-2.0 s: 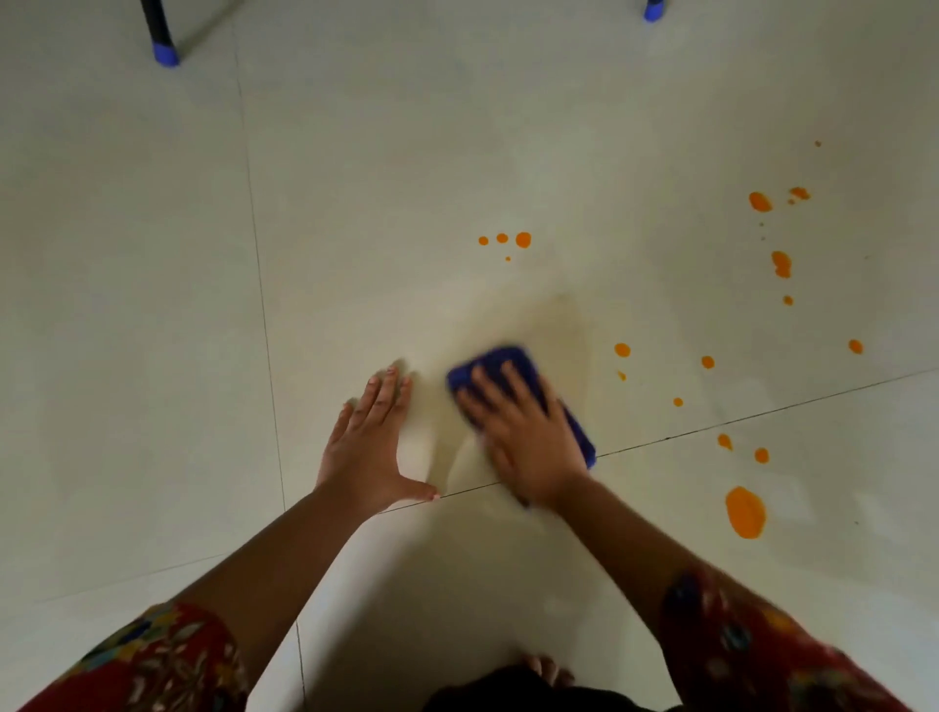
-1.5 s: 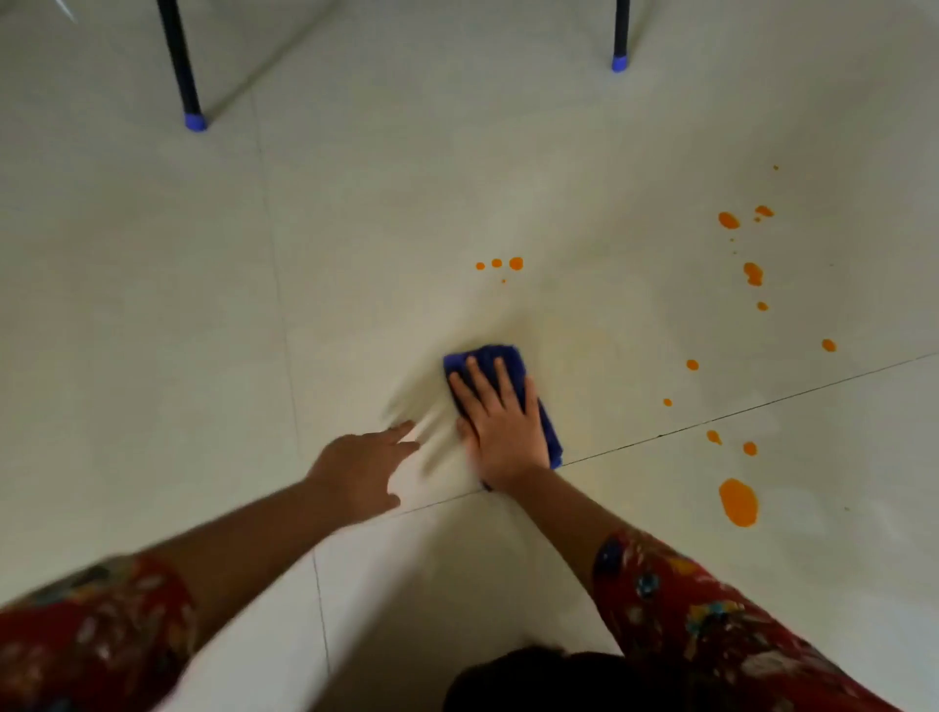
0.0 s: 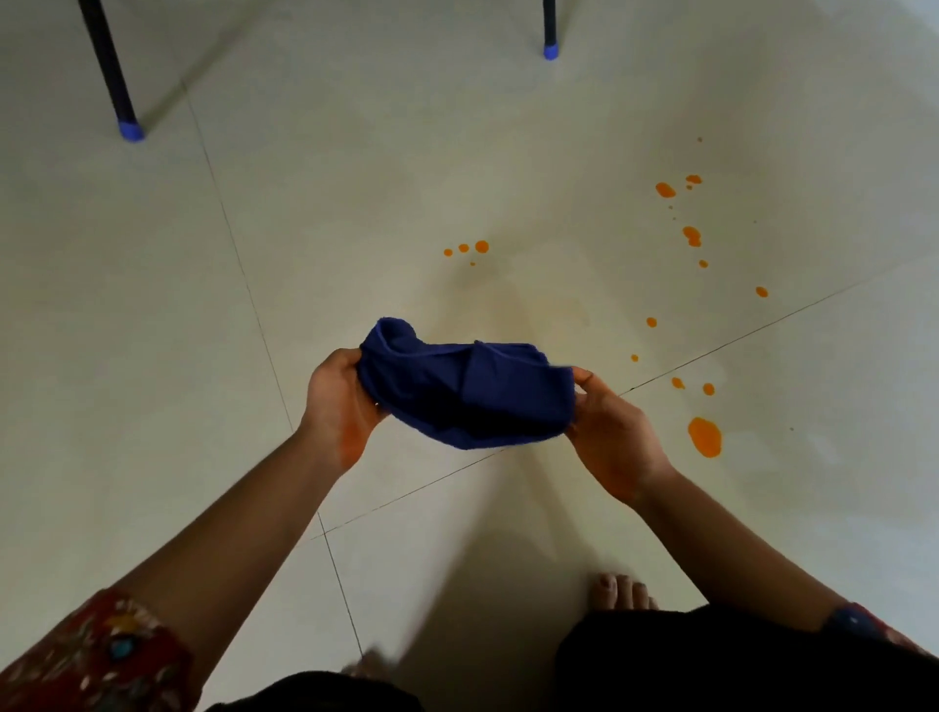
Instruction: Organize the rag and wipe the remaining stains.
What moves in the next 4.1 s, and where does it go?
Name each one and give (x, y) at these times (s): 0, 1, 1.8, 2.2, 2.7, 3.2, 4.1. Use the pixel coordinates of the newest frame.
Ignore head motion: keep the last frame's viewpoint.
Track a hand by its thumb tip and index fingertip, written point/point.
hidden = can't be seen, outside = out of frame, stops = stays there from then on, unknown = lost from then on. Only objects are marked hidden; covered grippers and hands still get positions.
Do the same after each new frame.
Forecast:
blue cloth rag: (467, 389) (450, 408) (456, 390) (429, 272) (457, 417) (453, 397) (732, 472)
left hand: (367, 359)/(394, 343) (383, 349)/(368, 350) (402, 376)/(345, 314) (334, 262)/(335, 245) (378, 414)/(380, 394) (391, 451)/(400, 440) (675, 470)/(670, 451)
right hand: (573, 407)/(553, 384) (472, 386)/(489, 373) (510, 324)/(518, 319) (524, 237)/(505, 210) (519, 379)/(507, 375) (515, 427)/(487, 421) (734, 448)/(767, 426)

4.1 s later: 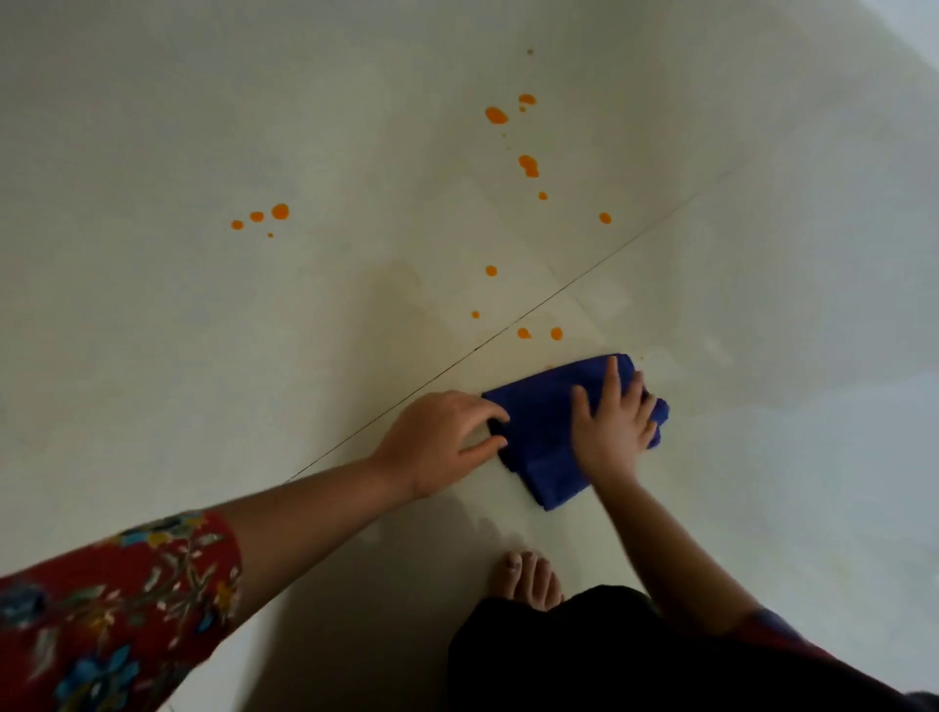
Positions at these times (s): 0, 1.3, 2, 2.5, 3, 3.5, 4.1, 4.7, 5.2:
blue cloth rag: (572, 421) (508, 355) (513, 287) (410, 301) (254, 230) (283, 275) (461, 256) (540, 278) (615, 248)
left hand: (503, 437)/(505, 414) (397, 363)/(392, 318) (384, 357)/(374, 311) (205, 283)/(173, 249) (163, 278)/(121, 247) (176, 272)/(140, 246) (258, 256)/(230, 209) (437, 162)/(404, 131) (438, 167)/(406, 135)
right hand: (578, 392)/(610, 362) (474, 353)/(468, 314) (480, 270)/(488, 235) (375, 302)/(364, 266) (218, 237)/(194, 215) (251, 285)/(216, 258) (425, 252)/(412, 222) (510, 266)/(506, 233) (590, 233)/(600, 209)

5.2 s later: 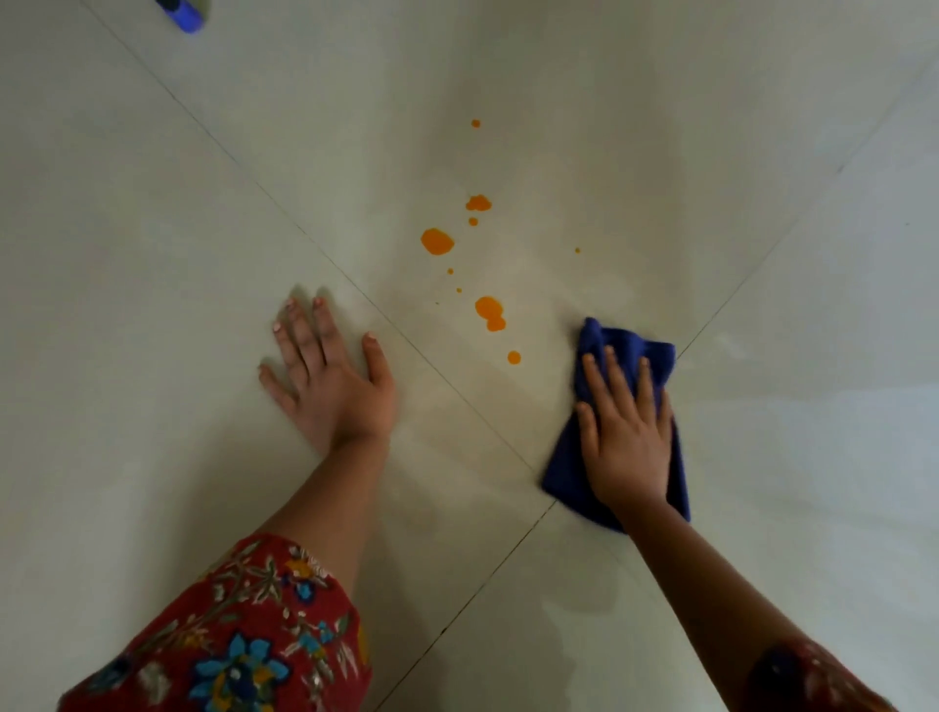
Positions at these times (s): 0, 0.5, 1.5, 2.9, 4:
blue cloth rag: (621, 426) (627, 331) (557, 295) (577, 188) (506, 246)
left hand: (363, 342)/(311, 306) (362, 342)/(309, 306) (363, 346)/(311, 309) (381, 278)/(355, 229) (367, 277)/(351, 229)
right hand: (585, 406)/(595, 359) (601, 306)/(619, 272) (532, 273)/(562, 239) (541, 183)/(528, 151) (467, 234)/(472, 195)

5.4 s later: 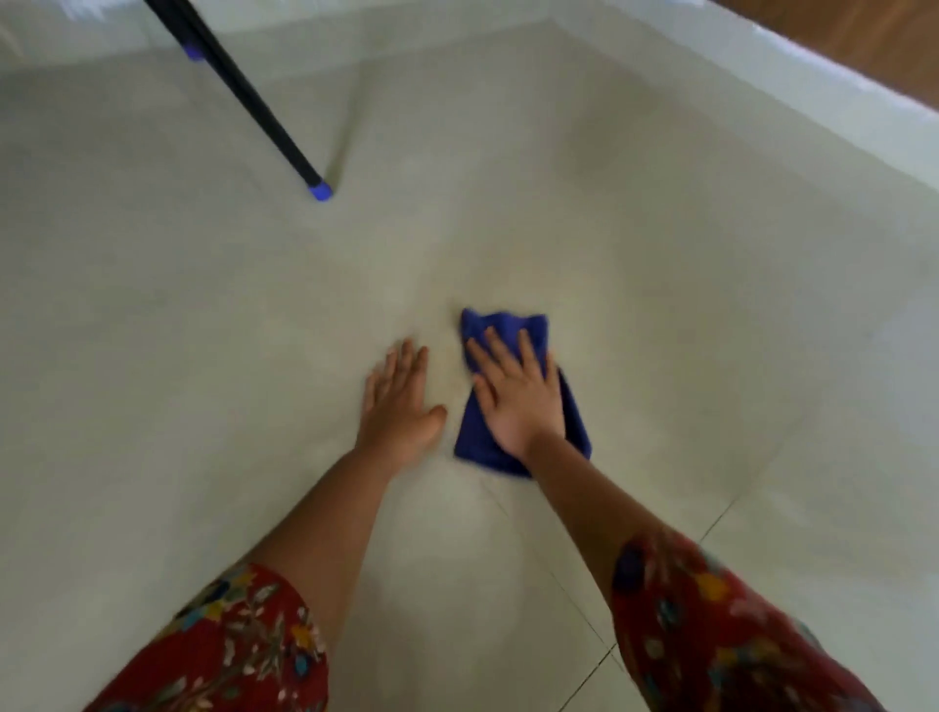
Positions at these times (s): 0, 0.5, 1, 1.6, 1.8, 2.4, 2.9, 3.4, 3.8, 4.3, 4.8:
blue cloth rag: (515, 393) (467, 550) (473, 536) (464, 416) (433, 365) (310, 560) outside outside outside outside outside
left hand: (442, 403)/(419, 341) (363, 516)/(312, 434) (360, 514)/(310, 433) (360, 513)/(307, 431) (360, 513)/(304, 431) outside/(27, 669) outside outside outside outside outside
right hand: (477, 378)/(474, 341) (422, 543)/(412, 487) (422, 530)/(413, 475) (422, 413)/(410, 377) (388, 357)/(386, 320) (248, 578)/(237, 524) outside outside outside outside/(251, 675) outside

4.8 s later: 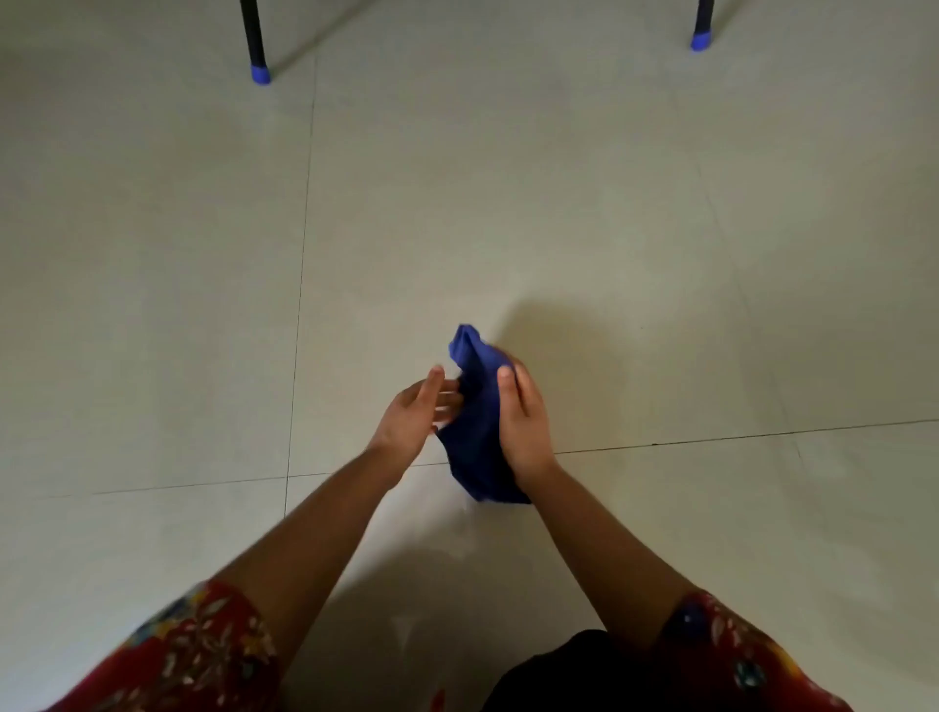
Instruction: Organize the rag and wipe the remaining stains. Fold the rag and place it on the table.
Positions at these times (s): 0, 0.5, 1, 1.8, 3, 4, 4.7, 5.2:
blue cloth rag: (480, 418) (434, 333) (433, 283) (400, 306) (421, 245) hidden hidden hidden
left hand: (440, 369)/(464, 388) (441, 294)/(414, 302) (368, 146)/(402, 143) (313, 174)/(348, 187) (345, 182)/(343, 171) unknown
right hand: (502, 370)/(482, 364) (552, 247)/(483, 244) (486, 308)/(489, 285) (458, 322)/(462, 310) (523, 220)/(563, 209) unknown

